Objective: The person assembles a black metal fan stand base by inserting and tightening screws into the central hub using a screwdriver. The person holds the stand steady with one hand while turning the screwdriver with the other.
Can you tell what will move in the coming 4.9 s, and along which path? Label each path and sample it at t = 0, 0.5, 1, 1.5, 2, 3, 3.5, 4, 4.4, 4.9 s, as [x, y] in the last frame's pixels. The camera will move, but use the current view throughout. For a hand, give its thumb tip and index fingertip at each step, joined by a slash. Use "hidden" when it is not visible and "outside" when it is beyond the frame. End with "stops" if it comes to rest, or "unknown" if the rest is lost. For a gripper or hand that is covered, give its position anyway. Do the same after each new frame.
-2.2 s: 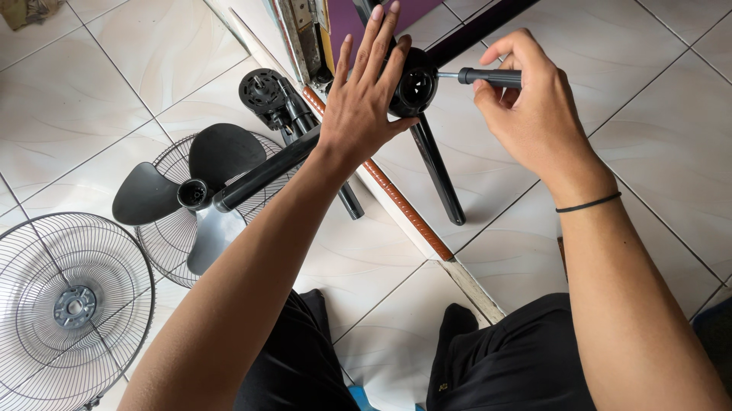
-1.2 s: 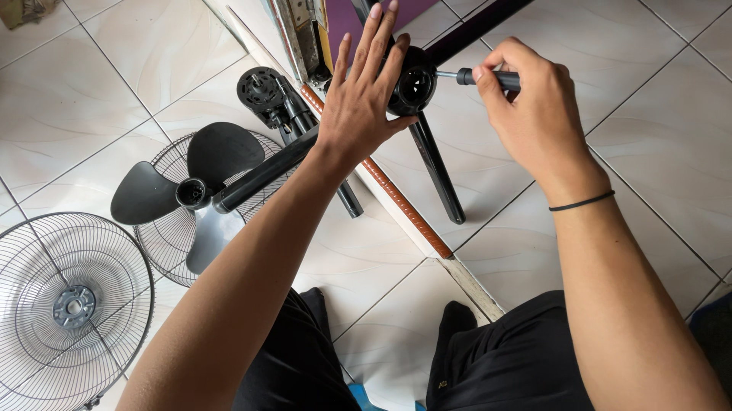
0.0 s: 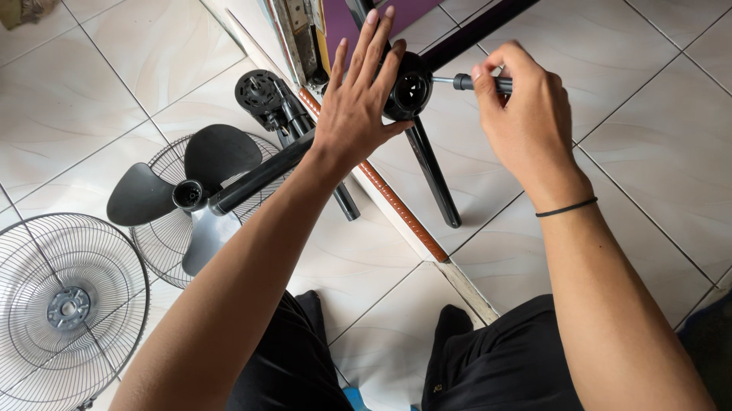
right hand: [474, 70]/[489, 77] [474, 79]/[482, 86] [473, 75]/[483, 75] [472, 77]/[479, 80] [470, 80]/[478, 75] [471, 72]/[481, 83] [471, 77]/[480, 78] [478, 65]/[493, 61] [477, 73]/[489, 69] [485, 65]/[499, 70]

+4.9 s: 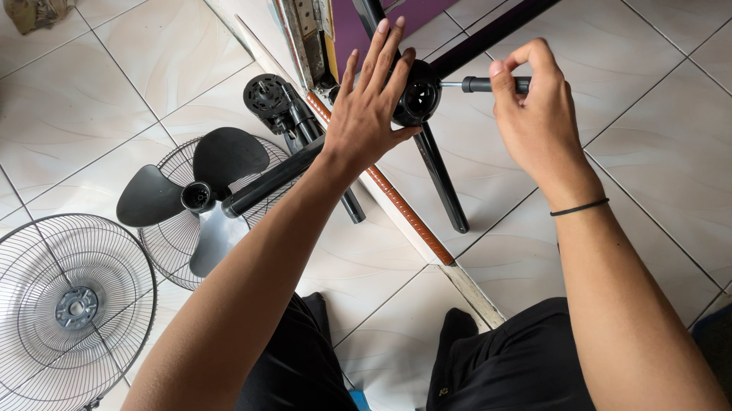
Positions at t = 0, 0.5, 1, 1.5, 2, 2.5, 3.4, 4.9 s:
black-handled screwdriver: [479, 85] [476, 89] [475, 88] [476, 88] [477, 91] [476, 91] [477, 96] [483, 202]
right hand: [492, 70]/[506, 75] [486, 75]/[501, 84] [485, 86]/[492, 90] [483, 84]/[491, 83] [481, 84]/[486, 98] [476, 88]/[485, 89] [467, 100]/[479, 96] [480, 191]/[486, 176]

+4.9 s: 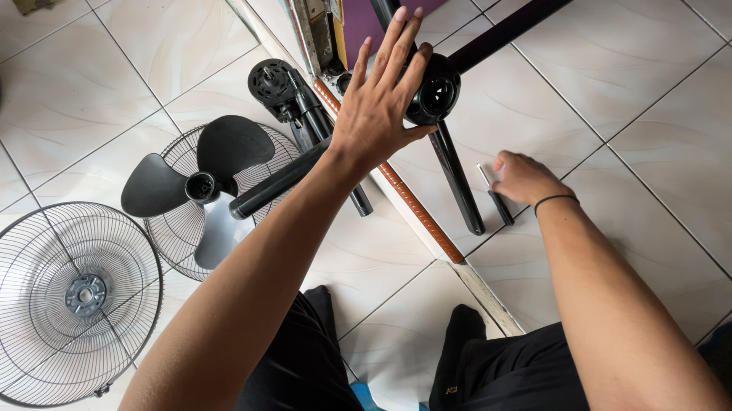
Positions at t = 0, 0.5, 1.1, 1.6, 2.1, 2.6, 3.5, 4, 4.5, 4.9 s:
black cross-shaped fan stand base: [432, 90] [435, 93] [439, 92] [473, 80] [467, 100] [459, 108] [425, 88] stops
black-handled screwdriver: [496, 200] [499, 207] [499, 207] [499, 207] [499, 207] [499, 207] [499, 207] [499, 207] [485, 194] [479, 170]
left hand: [434, 131]/[426, 49] [438, 136]/[428, 51] [439, 136]/[436, 41] [457, 134]/[459, 42] [460, 147]/[467, 54] [460, 155]/[454, 58] [434, 130]/[411, 36] [431, 127]/[428, 37] [434, 129]/[422, 45] [438, 126]/[421, 41]
right hand: [493, 187]/[499, 171] [439, 167]/[455, 117] [437, 134]/[451, 128] [485, 118]/[493, 105] [496, 114]/[496, 98] [494, 102]/[482, 82] [473, 99]/[481, 46] [491, 154]/[503, 139] [493, 196]/[487, 180] [476, 162]/[479, 155]

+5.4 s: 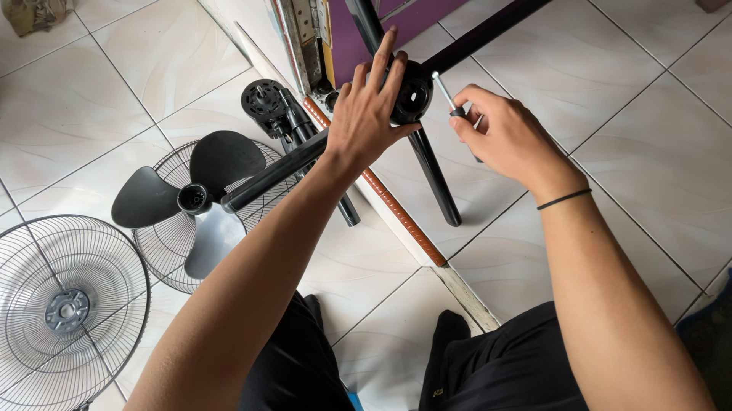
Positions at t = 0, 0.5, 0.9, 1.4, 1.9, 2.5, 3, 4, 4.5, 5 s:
black-handled screwdriver: [459, 114] [468, 110] [463, 101] [433, 84] [431, 83] [439, 93] [444, 83] [473, 92] [479, 91] [478, 89]
right hand: [454, 124]/[461, 116] [459, 119]/[466, 117] [457, 105]/[452, 88] [465, 96]/[445, 77] [469, 93]/[442, 74] [448, 98]/[439, 81] [466, 80]/[476, 81] [482, 84]/[485, 88] [478, 89]/[484, 88] [475, 89]/[484, 89]

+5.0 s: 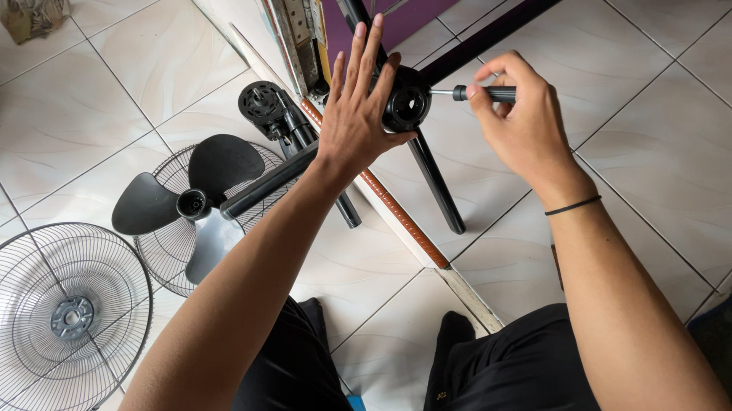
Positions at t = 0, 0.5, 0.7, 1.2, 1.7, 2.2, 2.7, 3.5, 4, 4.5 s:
left hand: [416, 137]/[397, 57] [414, 135]/[394, 59] [412, 126]/[392, 45] [412, 129]/[393, 42] [413, 131]/[393, 45] stops

